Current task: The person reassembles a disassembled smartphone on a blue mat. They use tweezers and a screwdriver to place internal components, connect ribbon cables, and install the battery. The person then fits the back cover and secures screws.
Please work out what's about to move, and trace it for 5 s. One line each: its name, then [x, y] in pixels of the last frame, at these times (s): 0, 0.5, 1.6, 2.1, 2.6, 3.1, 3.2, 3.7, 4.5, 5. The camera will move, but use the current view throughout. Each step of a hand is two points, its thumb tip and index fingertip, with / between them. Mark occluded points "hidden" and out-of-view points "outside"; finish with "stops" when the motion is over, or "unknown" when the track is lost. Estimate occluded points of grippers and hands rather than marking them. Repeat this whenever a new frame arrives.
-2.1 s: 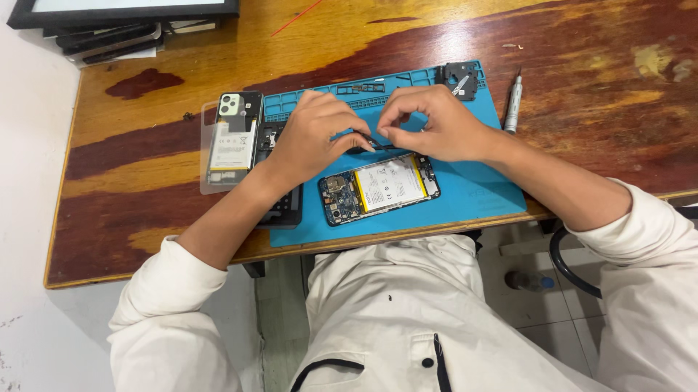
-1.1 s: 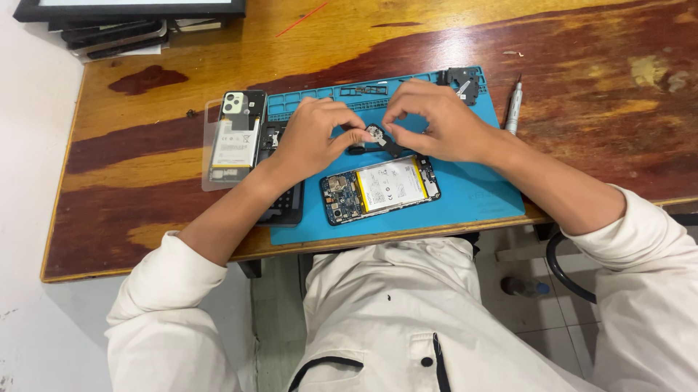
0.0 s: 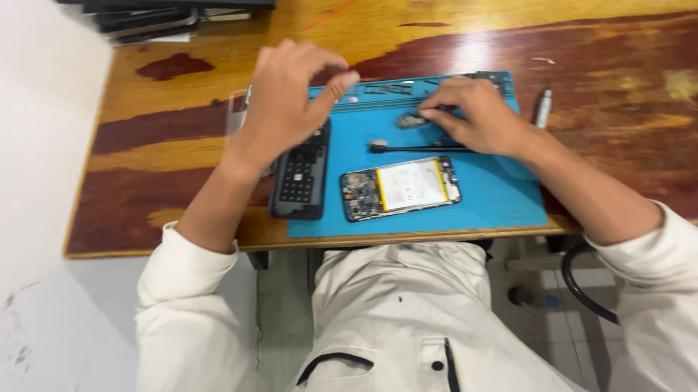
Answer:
black cleaning brush: [425, 148] [425, 148] [425, 148] [425, 148] [425, 148] [425, 148] [422, 144] [439, 82] [440, 135] [435, 147]
silver precision screwdriver: [543, 109] [543, 109] [543, 109] [541, 119] [511, 145] [482, 140] stops
left hand: [353, 88]/[339, 73] [343, 149]/[334, 102] [349, 189]/[361, 191] [361, 181]/[360, 187] [350, 109]/[355, 112] [357, 127]/[365, 129] [357, 127]/[365, 130] [354, 109]/[373, 76] [373, 161]/[375, 105] [372, 159]/[375, 104]
right hand: [424, 116]/[419, 108] [437, 114]/[441, 109] [455, 102]/[468, 104] [527, 99]/[557, 100] [499, 123]/[514, 119] [472, 118]/[482, 111] [464, 136]/[464, 121] [461, 111]/[464, 105] [400, 160]/[390, 164] [398, 173]/[388, 171]

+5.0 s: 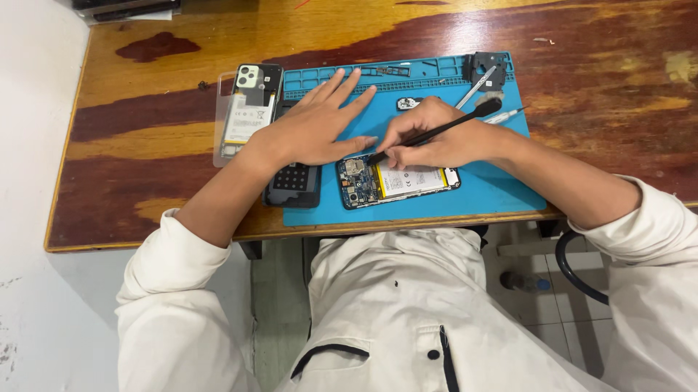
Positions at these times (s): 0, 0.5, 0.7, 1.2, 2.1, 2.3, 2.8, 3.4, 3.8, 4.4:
black phone midframe: [294, 170] [294, 170] [294, 170] [294, 170] [294, 170] [294, 170] [294, 170] [294, 161] [309, 160] [344, 123]
black cleaning brush: [435, 131] [437, 133] [437, 135] [442, 133] [510, 75] [499, 83] [491, 85] [489, 55] [466, 82] [461, 75]
left hand: [368, 145]/[370, 88] [371, 149]/[369, 88] [373, 152]/[370, 88] [374, 168]/[364, 83] [370, 176]/[356, 83] [367, 177]/[358, 89] [367, 151]/[361, 75] [313, 147]/[307, 103] [322, 135]/[332, 100] [300, 94]/[292, 79]
right hand: [395, 159]/[385, 157] [395, 162]/[386, 161] [394, 165]/[390, 164] [400, 168]/[392, 167] [457, 131]/[442, 131] [454, 135]/[441, 139] [457, 141]/[445, 139] [480, 76]/[506, 67] [457, 92]/[490, 88] [449, 73]/[456, 66]

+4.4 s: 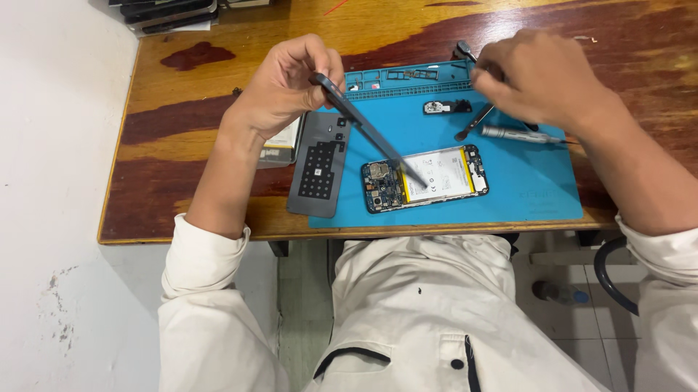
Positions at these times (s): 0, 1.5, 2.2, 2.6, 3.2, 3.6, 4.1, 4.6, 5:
black phone midframe: [369, 131] [425, 181] stops
left hand: [327, 100]/[320, 85] [386, 166]/[367, 167] [383, 168]/[374, 160] [383, 168]/[373, 159] [380, 227]/[397, 153] [379, 228]/[400, 152] [375, 232]/[419, 145] [374, 226]/[415, 146] [369, 235]/[413, 146]
right hand: [480, 74]/[488, 67] [478, 161]/[466, 151] [474, 158]/[464, 144] [472, 159]/[464, 145] [476, 205]/[465, 143] [477, 205]/[465, 140] [481, 208]/[467, 145] [490, 203]/[466, 138] [482, 205]/[466, 139]

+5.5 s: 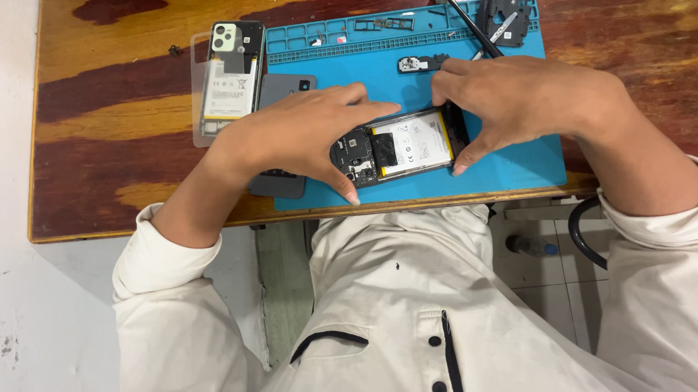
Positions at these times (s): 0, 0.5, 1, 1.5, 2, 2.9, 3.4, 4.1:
opened smartphone with white battery: [400, 146] [399, 146] [400, 146] [400, 146] [402, 149] [383, 58] [387, 52] [385, 46]
black phone midframe: [400, 146] [399, 146] [400, 146] [400, 146] [402, 149] [383, 58] [387, 52] [384, 46]
left hand: [345, 203]/[392, 106] [348, 202]/[382, 106] [347, 202]/[377, 115] [353, 202]/[381, 114] [381, 157]/[379, 124] [350, 38]/[375, 55] [344, 33]/[371, 45] [341, 33]/[367, 47]
right hand: [460, 173]/[443, 101] [460, 173]/[445, 99] [457, 174]/[439, 97] [457, 175]/[441, 95] [454, 172]/[441, 114] [455, 5]/[459, 48] [421, 37]/[430, 62] [402, 65]/[409, 92]

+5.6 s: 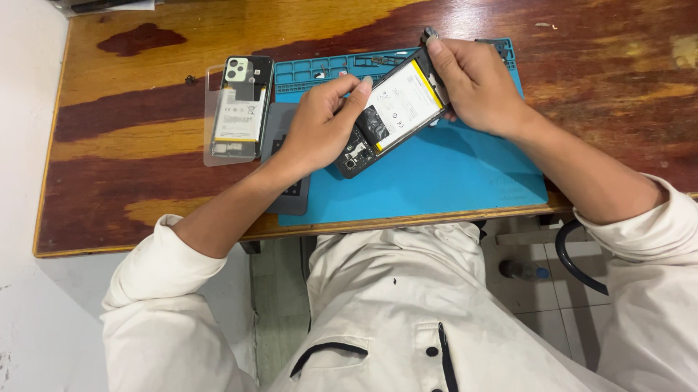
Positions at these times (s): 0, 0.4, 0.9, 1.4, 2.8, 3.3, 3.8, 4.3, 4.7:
opened smartphone with white battery: [393, 112] [393, 115] [382, 90] [382, 107] [381, 114] [378, 120] [377, 114] [381, 94] [397, 75]
black phone midframe: [393, 112] [393, 115] [382, 90] [382, 107] [381, 114] [378, 120] [377, 114] [381, 94] [397, 75]
left hand: [369, 85]/[368, 111] [368, 91]/[362, 119] [357, 76]/[375, 89] [389, 123]/[392, 114] [392, 137]/[392, 126] [379, 112]/[379, 137] [377, 105]/[383, 121] [321, 47]/[346, 76] [317, 37]/[347, 75]
right hand: [433, 45]/[424, 82] [432, 45]/[423, 88] [417, 69]/[415, 104] [412, 80]/[412, 124] [435, 50]/[437, 100] [404, 80]/[402, 140] [408, 72]/[402, 125] [434, 31]/[411, 55] [469, 12]/[433, 31]

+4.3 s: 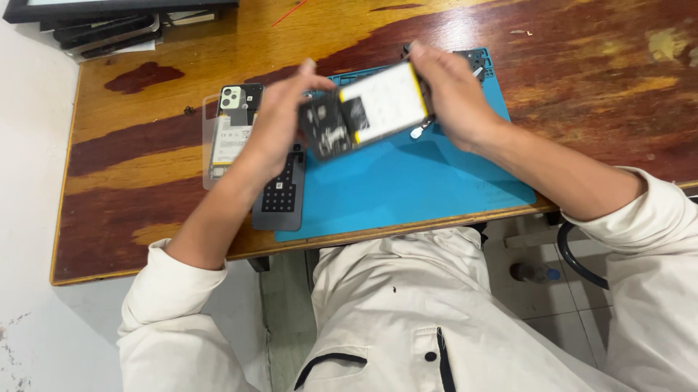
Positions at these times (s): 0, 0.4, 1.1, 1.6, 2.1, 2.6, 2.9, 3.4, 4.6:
opened smartphone with white battery: [369, 109] [381, 90] [362, 108] [358, 115] [365, 84] [347, 86] [321, 84] [325, 86] [354, 106]
black phone midframe: [369, 109] [381, 90] [362, 108] [358, 115] [365, 84] [347, 86] [321, 84] [325, 86] [354, 106]
left hand: [308, 71]/[335, 95] [302, 62]/[334, 94] [282, 64]/[322, 77] [312, 74]/[324, 90] [349, 101]/[331, 76] [331, 77]/[331, 64] [278, 41]/[324, 57] [284, 17]/[327, 66] [371, 70]/[329, 10]
right hand: [414, 47]/[394, 71] [443, 27]/[412, 47] [403, 116]/[399, 95] [395, 99]/[395, 92] [393, 79]/[397, 68] [374, 122]/[372, 121] [342, 139]/[370, 129] [341, 155]/[370, 152] [352, 119]/[374, 118]

